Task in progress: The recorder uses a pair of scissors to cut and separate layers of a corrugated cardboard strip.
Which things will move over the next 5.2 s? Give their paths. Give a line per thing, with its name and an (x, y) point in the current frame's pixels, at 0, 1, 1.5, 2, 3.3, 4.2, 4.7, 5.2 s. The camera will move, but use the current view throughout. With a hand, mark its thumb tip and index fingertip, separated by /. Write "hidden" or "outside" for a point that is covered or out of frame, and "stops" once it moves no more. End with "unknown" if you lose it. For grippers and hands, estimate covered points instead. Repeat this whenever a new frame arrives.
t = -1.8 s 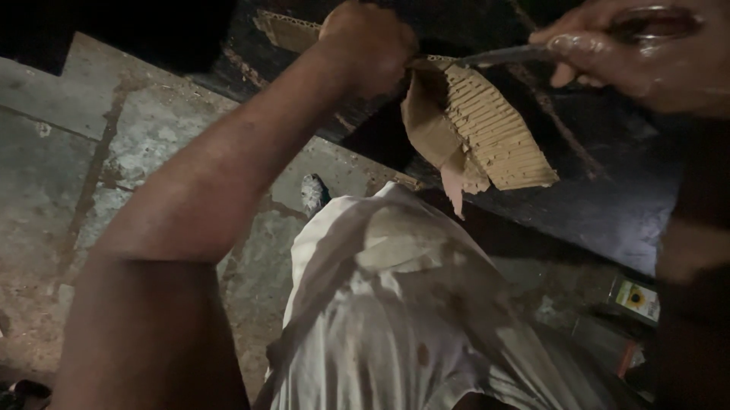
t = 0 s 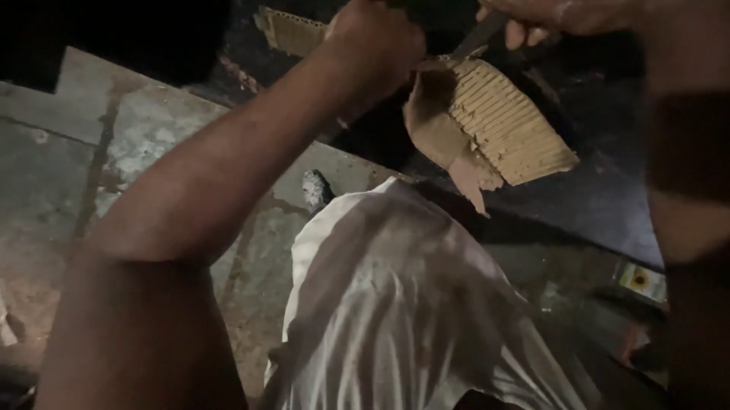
metal scissors: hidden (520, 67) (487, 34) (531, 131) (548, 49) (529, 37) (471, 50) (482, 70)
left hand: (396, 68)/(391, 61) (397, 76)/(402, 45) (400, 67)/(392, 48) (403, 63)/(399, 52) (397, 60)/(401, 44) (403, 56)/(407, 46) (405, 63)/(396, 44) (416, 78)/(437, 15)

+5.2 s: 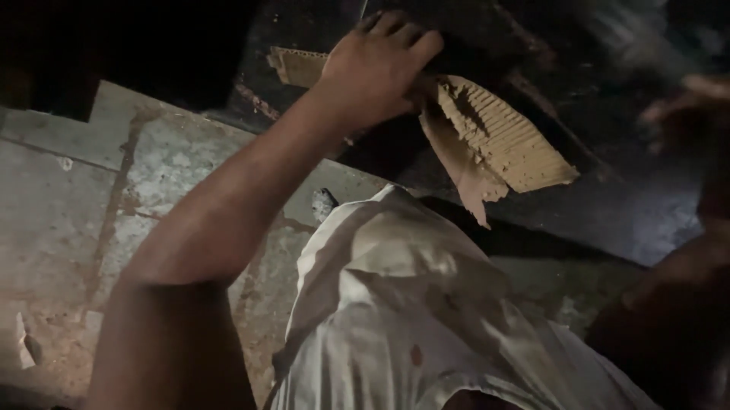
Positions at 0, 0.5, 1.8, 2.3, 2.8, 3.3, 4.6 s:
corrugated cardboard strip: (445, 102) (445, 105) (497, 36) (466, 94) (470, 94) (465, 97) (462, 96)
metal scissors: (474, 89) (485, 104) (561, 43) (506, 68) (596, 53) (560, 76) (519, 49)
small torn cardboard scrap: hidden hidden (210, 109) (259, 38) stops
left hand: (412, 100)/(428, 42) (453, 136)/(433, 117) (251, 143)/(216, 133) (398, 92)/(408, 28) (402, 94)/(401, 66) (410, 92)/(385, 90) (403, 98)/(384, 93)
right hand: (598, 111)/(586, 98) (465, 113)/(471, 88) (536, 51)/(554, 59) (498, 93)/(508, 61) (602, 67)/(583, 37) (578, 91)/(557, 71) (524, 48)/(515, 46)

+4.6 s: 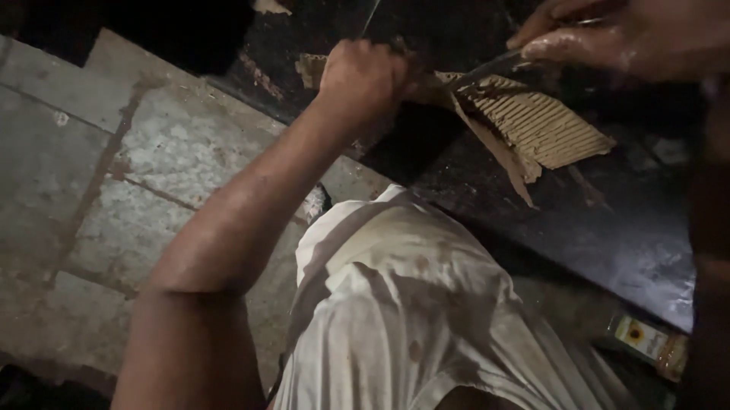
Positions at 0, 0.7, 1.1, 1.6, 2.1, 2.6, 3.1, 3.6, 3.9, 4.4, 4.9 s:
metal scissors: (527, 54) (528, 43) (525, 47) (497, 61) (489, 78) (479, 56) (465, 53) (465, 54) (466, 55) (445, 141) (429, 182)
left hand: (407, 89)/(389, 83) (409, 90)/(399, 72) (415, 91)/(407, 73) (405, 94)/(402, 73) (409, 87)/(401, 86) (411, 90)/(385, 87) (402, 97)/(389, 78) (387, 87)/(392, 75) (395, 91)/(397, 80) (396, 71)/(414, 48) (430, 60)/(412, 46)
right hand: (531, 53)/(523, 51) (549, 36)/(531, 33) (537, 42)/(521, 40) (502, 70)/(493, 64) (497, 91)/(486, 80) (478, 64)/(470, 69) (474, 67)/(458, 55) (451, 72)/(455, 51) (444, 78)/(453, 85) (433, 165)/(433, 150) (418, 185)/(426, 169)

